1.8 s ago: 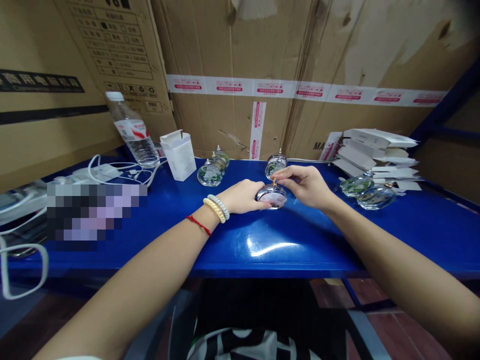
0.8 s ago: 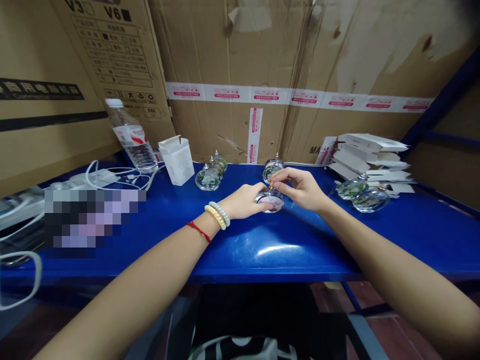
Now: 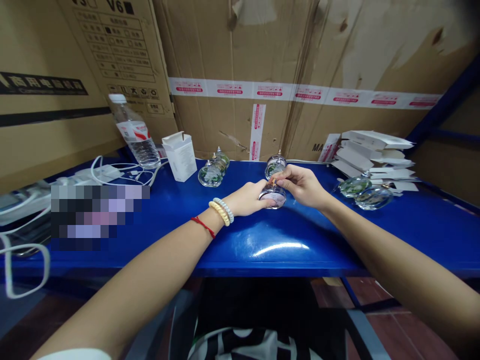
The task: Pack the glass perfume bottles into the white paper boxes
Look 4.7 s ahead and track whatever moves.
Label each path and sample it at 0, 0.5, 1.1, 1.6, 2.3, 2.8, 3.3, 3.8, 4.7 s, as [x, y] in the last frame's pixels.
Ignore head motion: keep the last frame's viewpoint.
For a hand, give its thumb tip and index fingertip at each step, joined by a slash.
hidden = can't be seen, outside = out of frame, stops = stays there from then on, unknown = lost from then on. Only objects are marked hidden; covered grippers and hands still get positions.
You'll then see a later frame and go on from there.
right hand: [276, 182]/[280, 184] [276, 183]/[280, 184] [276, 182]/[281, 185] [276, 182]/[281, 185] [276, 183]/[279, 185] [278, 184]/[276, 182] [274, 182]/[272, 180] [273, 182]/[273, 182] [277, 182]/[267, 182]

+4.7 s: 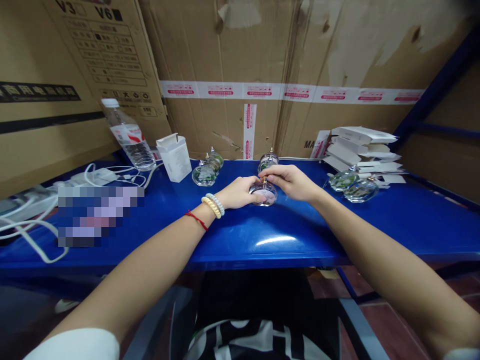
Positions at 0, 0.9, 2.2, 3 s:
left hand: [266, 200]/[264, 187] [268, 200]/[266, 187] [267, 197]/[264, 186] [264, 185]/[259, 167]

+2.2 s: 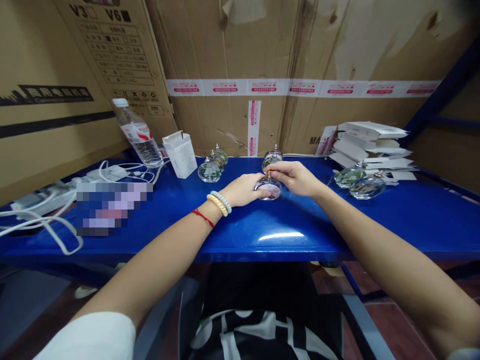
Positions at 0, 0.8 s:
left hand: [270, 193]/[268, 183] [268, 181]/[263, 163]

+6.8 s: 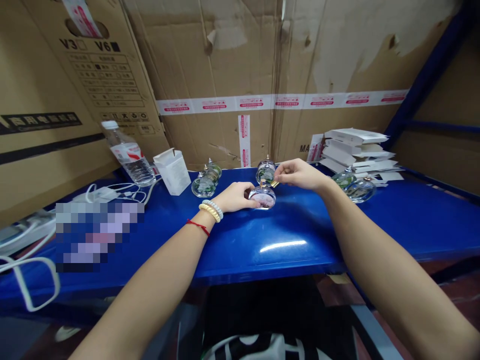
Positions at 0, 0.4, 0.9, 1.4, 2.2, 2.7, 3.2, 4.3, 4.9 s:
pink round glass perfume bottle: [263, 198] [262, 199] [262, 199] [259, 195] [257, 196] [256, 196] [255, 194] [257, 194] [255, 187]
gold perfume cap: [275, 184] [273, 173] [287, 193] [285, 196] [285, 196] [285, 196] [285, 191] [265, 177] [265, 170]
left hand: [262, 207]/[257, 196] [267, 194]/[261, 177] [264, 209]/[262, 196] [263, 203]/[260, 191] [261, 201]/[259, 186] [258, 205]/[257, 189] [258, 205]/[254, 188] [258, 200]/[256, 188] [261, 186]/[257, 181]
right hand: [273, 181]/[277, 181] [274, 173]/[274, 167] [288, 192]/[285, 186] [268, 181]/[265, 183] [265, 181]/[261, 181] [262, 183]/[259, 178] [286, 198]/[283, 193] [266, 182]/[262, 173] [265, 173]/[262, 166]

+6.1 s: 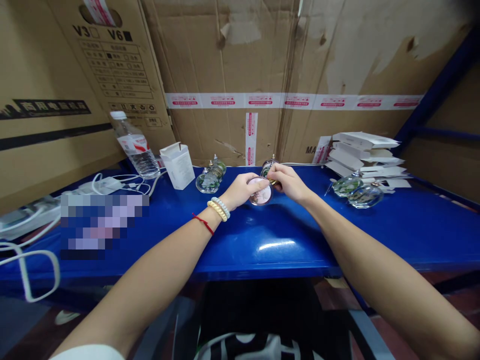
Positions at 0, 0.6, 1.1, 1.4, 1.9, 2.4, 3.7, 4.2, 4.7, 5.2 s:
pink round glass perfume bottle: [259, 192] [264, 200] [264, 197] [267, 196] [277, 197] [290, 194] stops
gold perfume cap: [273, 182] [268, 179] [266, 182] [269, 181] [281, 182] [294, 180] hidden hidden hidden [295, 177]
open white paper box: [178, 166] [178, 166] [178, 166] [178, 166] [180, 166] [172, 133] [255, 179] [254, 187] [253, 186] [248, 182]
left hand: [272, 183]/[265, 184] [270, 200]/[266, 191] [261, 205]/[252, 185] [157, 132]/[147, 135] [184, 169]/[156, 149] [173, 137]/[129, 108] [249, 188]/[249, 161] [241, 172]/[249, 163] [254, 187]/[248, 166] [252, 184]/[243, 160]
right hand: [268, 176]/[273, 179] [259, 184]/[264, 183] [266, 201]/[268, 191] [269, 200]/[271, 191] [278, 201]/[278, 192] [291, 198]/[293, 190] [266, 178]/[268, 173] [263, 182]/[266, 174] [260, 182]/[263, 174] [286, 183]/[292, 176]

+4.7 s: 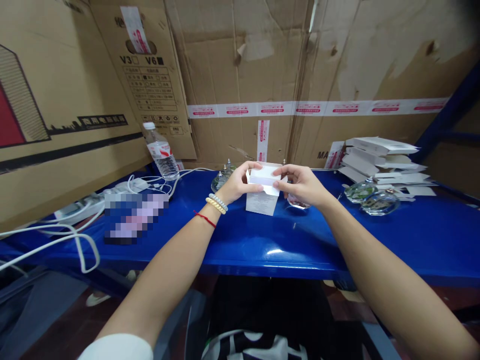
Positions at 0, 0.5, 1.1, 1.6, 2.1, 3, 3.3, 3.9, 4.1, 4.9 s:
pink round glass perfume bottle: [298, 201] [298, 201] [299, 199] [297, 199] [298, 198] [299, 157] [289, 164] [292, 160] [316, 151] [316, 186]
gold perfume cap: hidden [304, 182] [304, 184] [301, 184] [301, 184] [329, 145] [314, 151] [319, 147] [343, 140] [313, 163]
open white paper box: [263, 190] [259, 185] [259, 187] [259, 184] [261, 186] [277, 193] [279, 194] [278, 194] [277, 193] [225, 199]
left hand: [264, 191]/[259, 171] [263, 188]/[255, 165] [263, 189]/[256, 167] [263, 190]/[253, 166] [265, 188]/[253, 169] [282, 195]/[267, 173] [284, 198]/[270, 175] [283, 195]/[271, 176] [281, 193]/[270, 175] [222, 162]/[225, 174]
right hand: [271, 186]/[274, 179] [296, 188]/[302, 182] [293, 200]/[298, 189] [294, 200]/[300, 191] [293, 203]/[294, 196] [308, 151]/[303, 148] [295, 162]/[296, 155] [301, 156]/[297, 151] [326, 141]/[306, 142] [310, 174]/[307, 177]

